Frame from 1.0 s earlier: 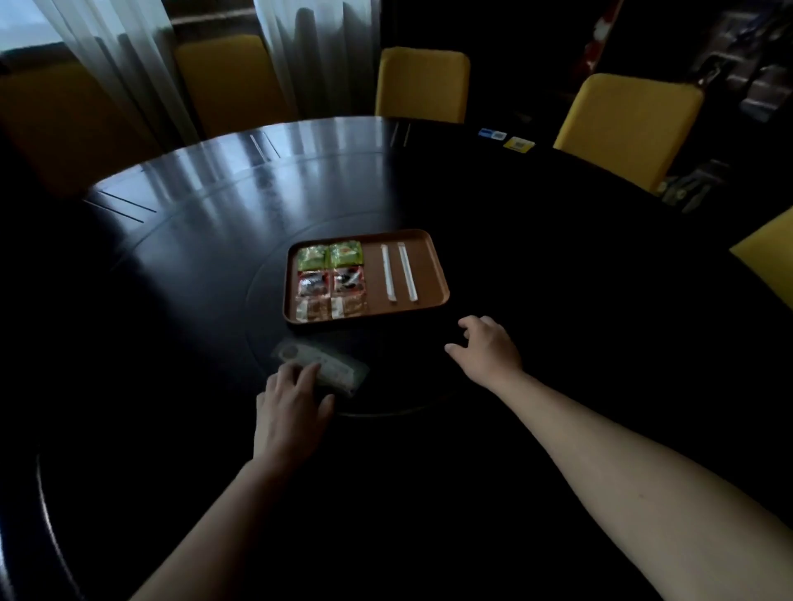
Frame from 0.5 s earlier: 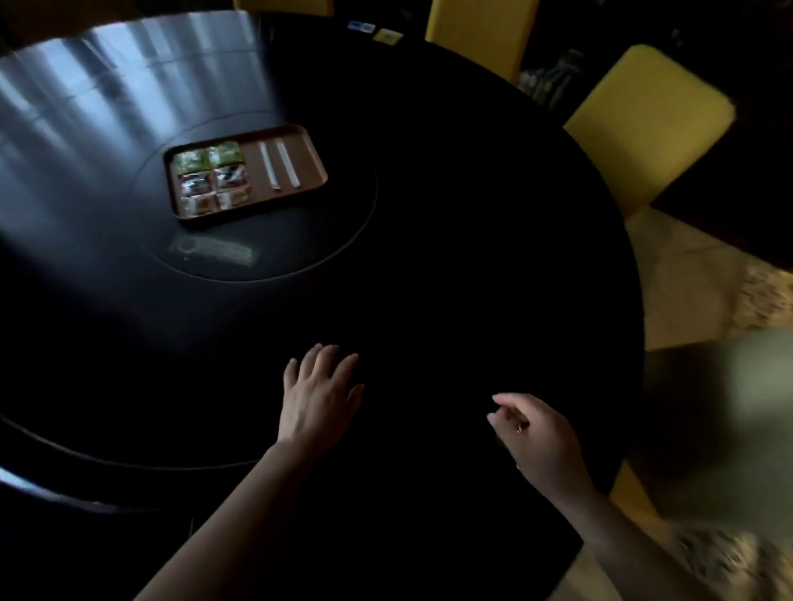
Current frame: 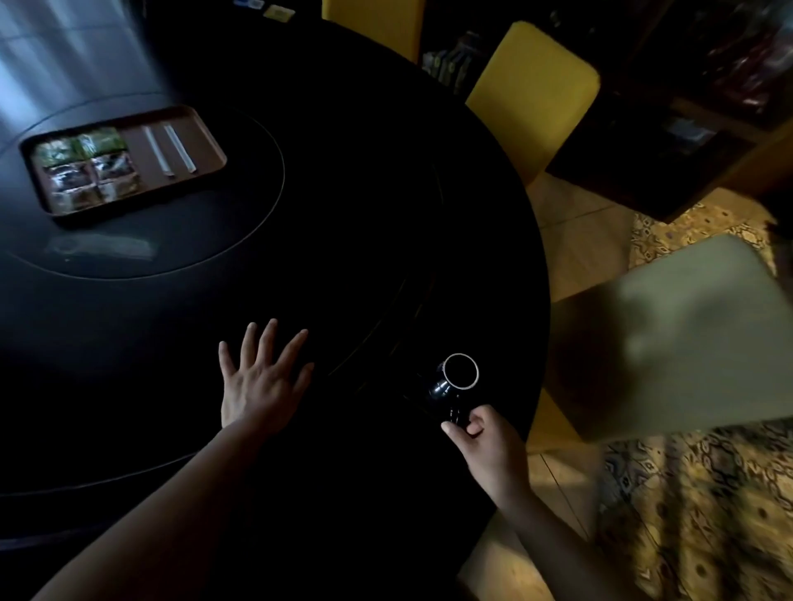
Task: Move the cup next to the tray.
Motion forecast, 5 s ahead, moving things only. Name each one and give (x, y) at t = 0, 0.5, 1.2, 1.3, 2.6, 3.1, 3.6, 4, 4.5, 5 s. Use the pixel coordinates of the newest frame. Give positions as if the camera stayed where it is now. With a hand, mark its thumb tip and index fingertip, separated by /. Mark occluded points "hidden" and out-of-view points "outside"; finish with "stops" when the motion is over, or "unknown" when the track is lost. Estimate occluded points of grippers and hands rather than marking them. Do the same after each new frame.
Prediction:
black cup with white interior: (455, 383) (467, 363) (482, 373) (478, 373) (394, 279) (311, 209) (265, 142) (247, 128) (239, 123) (229, 116)
left hand: (309, 364)/(299, 328) (308, 366)/(300, 330) (306, 366)/(299, 330) (306, 367)/(299, 331) (282, 327)/(270, 312) (236, 253)/(211, 233) (231, 251)/(202, 229) stops
right hand: (448, 426)/(467, 421) (496, 394)/(486, 397) (500, 412)/(491, 410) (500, 410)/(487, 415) (408, 309)/(413, 321) (326, 224)/(333, 236) (280, 155)/(288, 169) (264, 136)/(270, 149) (252, 147)/(265, 161) (242, 141)/(255, 156)

